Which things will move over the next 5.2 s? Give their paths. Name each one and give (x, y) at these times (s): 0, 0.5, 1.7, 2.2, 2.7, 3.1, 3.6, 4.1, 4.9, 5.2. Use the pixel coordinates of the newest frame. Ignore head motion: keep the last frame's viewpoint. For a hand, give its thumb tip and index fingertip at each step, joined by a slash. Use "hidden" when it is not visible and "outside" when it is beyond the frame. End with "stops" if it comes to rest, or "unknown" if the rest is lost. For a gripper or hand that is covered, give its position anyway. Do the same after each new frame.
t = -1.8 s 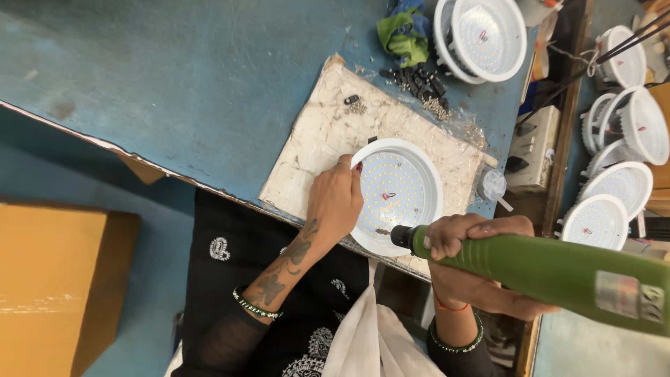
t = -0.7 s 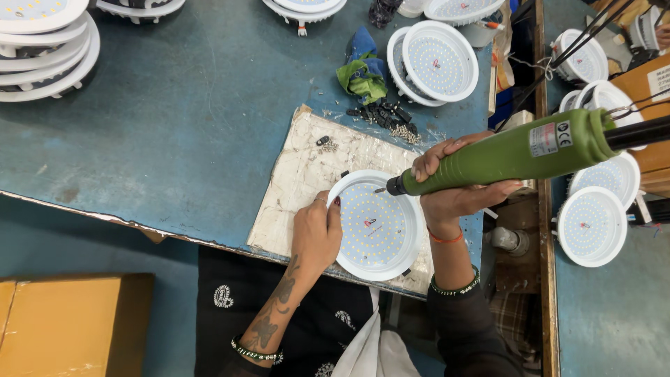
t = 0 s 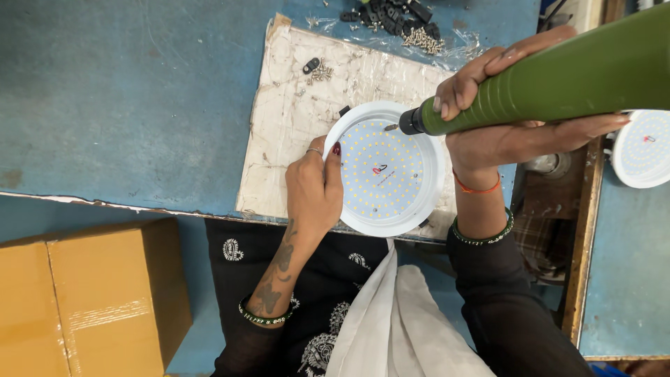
green electric screwdriver: (555, 82) (571, 104) (578, 78) (564, 82) (660, 83) (645, 184) (637, 183) (638, 187) (607, 195) (632, 174)
right hand: (632, 143)/(507, 78) (641, 170)/(505, 89) (609, 139)/(499, 77) (602, 137)/(490, 77) outside/(550, 86) outside/(549, 170) (661, 248)/(550, 167) outside/(554, 170) (646, 252)/(533, 171) outside/(556, 166)

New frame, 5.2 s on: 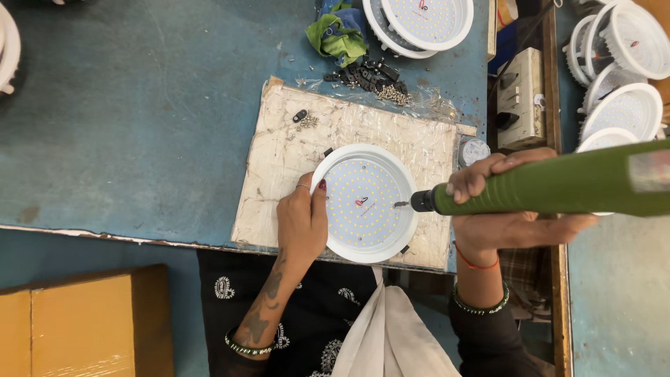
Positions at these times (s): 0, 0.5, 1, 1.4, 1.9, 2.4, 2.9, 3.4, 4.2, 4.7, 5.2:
green electric screwdriver: (560, 184) (538, 240) (640, 236) (652, 214) (570, 198) (610, 180) (604, 182) (594, 189) (514, 173) (506, 163) (495, 160)
round white LED light: (364, 202) (363, 209) (371, 184) (378, 188) (354, 204) (383, 218) (380, 206) (376, 199) (359, 199) stops
left hand: (320, 184)/(322, 174) (323, 188)/(323, 175) (387, 223)/(412, 205) (373, 241)/(396, 222) (380, 221)/(325, 157) (380, 255)/(404, 177) (384, 202)/(383, 190) (377, 196)/(374, 173) (361, 184)/(370, 180) stops
right hand: (600, 235)/(503, 183) (579, 292)/(472, 228) outside/(591, 210) outside/(585, 203) (612, 233)/(532, 194) (645, 225)/(551, 171) (624, 219)/(535, 172) (622, 229)/(529, 181) (538, 213)/(454, 164) (538, 203)/(446, 156) (531, 199)/(436, 154)

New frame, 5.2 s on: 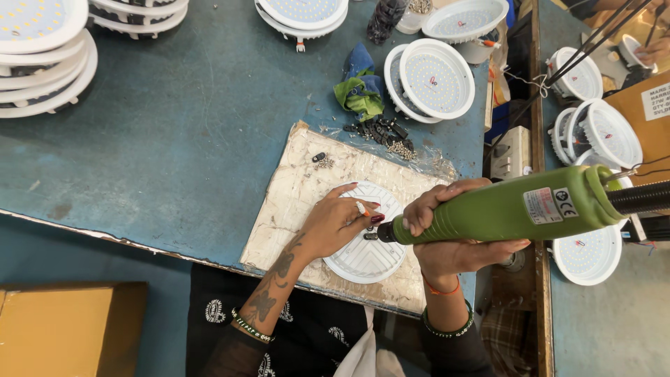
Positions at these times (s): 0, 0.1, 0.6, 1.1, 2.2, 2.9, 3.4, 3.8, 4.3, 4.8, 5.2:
green electric screwdriver: (500, 210) (507, 206) (539, 219) (541, 224) (574, 243) (559, 235) (574, 246) (579, 243) (575, 238) (640, 238) outside
round white LED light: (364, 231) (365, 232) (366, 230) (368, 230) (374, 231) (371, 231) (371, 232) (372, 230) (374, 229) (377, 231) (379, 235)
small black cable clamp: (371, 236) (371, 236) (371, 236) (372, 234) (369, 231) (372, 231) (372, 230) (372, 230) (372, 232) (367, 225) (325, 225)
left hand: (374, 217)/(379, 218) (372, 219)/(378, 217) (375, 225)/(367, 220) (371, 244)/(371, 235) (364, 239)/(373, 230) (365, 240)/(371, 232) (363, 239)/(372, 232) (358, 241)/(373, 231) (361, 240)/(374, 232) (367, 233)/(371, 227) (330, 234)/(331, 223)
right hand: (533, 249)/(448, 199) (538, 251)/(453, 197) (567, 260)/(473, 206) (547, 260)/(464, 204) (550, 269)/(466, 209) (547, 260)/(461, 202) (560, 268)/(479, 206) (561, 271)/(477, 209) (555, 271)/(472, 213) (590, 267)/(520, 210) (427, 239)/(432, 233)

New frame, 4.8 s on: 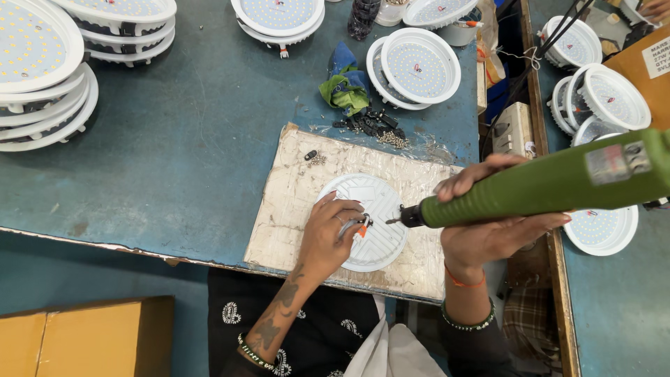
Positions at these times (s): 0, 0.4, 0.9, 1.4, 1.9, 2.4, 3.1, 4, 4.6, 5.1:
green electric screwdriver: (544, 184) (598, 143) (598, 143) (598, 143) (598, 143) (598, 143) (598, 143) (593, 150) (519, 159) (507, 166)
small black cable clamp: (364, 221) (323, 224) (360, 189) (369, 210) (375, 220) stops
left hand: (357, 226)/(360, 219) (319, 230)/(320, 219) (359, 193)/(355, 185) (366, 213)/(363, 207) (366, 221)/(369, 217) (360, 224)/(370, 219) stops
right hand: (555, 229)/(489, 184) (410, 223)/(412, 217) (384, 228)/(382, 213) (360, 266)/(372, 230) (386, 230)/(383, 217) (385, 227)/(383, 219) (423, 214)/(423, 206) (597, 198)/(503, 169) (513, 208)/(457, 182) (512, 213)/(458, 185)

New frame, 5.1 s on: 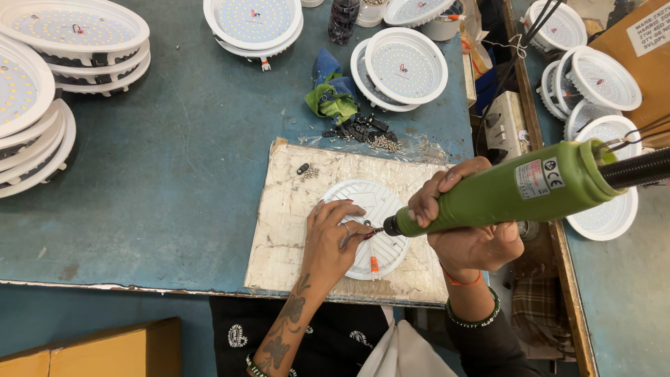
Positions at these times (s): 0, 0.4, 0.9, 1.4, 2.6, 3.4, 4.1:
green electric screwdriver: (497, 193) (487, 189) (513, 196) (499, 194) (483, 190) (471, 190) (480, 191)
left hand: (361, 234)/(369, 233) (361, 235)/(369, 233) (369, 243)/(367, 222) (370, 245)/(369, 229) (373, 251)/(372, 221) (374, 258)/(374, 217) (378, 267)/(370, 224)
right hand: (509, 222)/(451, 193) (495, 217)/(441, 192) (526, 224)/(458, 194) (513, 222)/(447, 192) (493, 212)/(439, 180) (467, 215)/(432, 186) (490, 208)/(437, 191)

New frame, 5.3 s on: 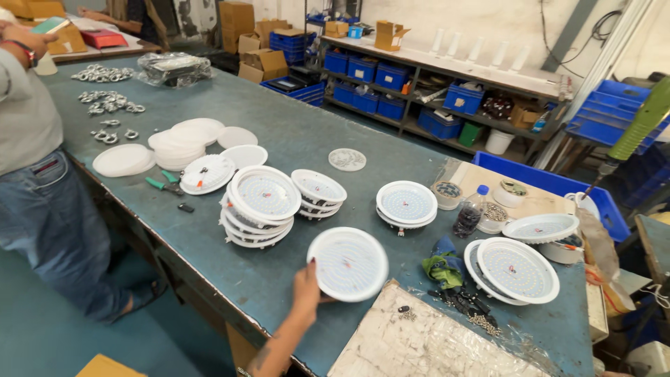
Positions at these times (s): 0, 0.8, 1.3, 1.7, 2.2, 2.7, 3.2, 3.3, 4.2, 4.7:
round white LED light: (348, 264) (331, 230) stops
round white LED light: (406, 201) (406, 201) (402, 208) (414, 221) (454, 337) outside outside outside outside outside
left hand: (315, 262)/(331, 269) (391, 241)/(393, 221) (397, 238)/(400, 225) (407, 241)/(402, 231) (425, 371)/(423, 371) outside (421, 352)/(418, 339) (423, 359)/(424, 339) (414, 355)/(416, 349) (412, 359)/(399, 372)
right hand: (648, 348)/(637, 345) (600, 364)/(618, 366) unknown

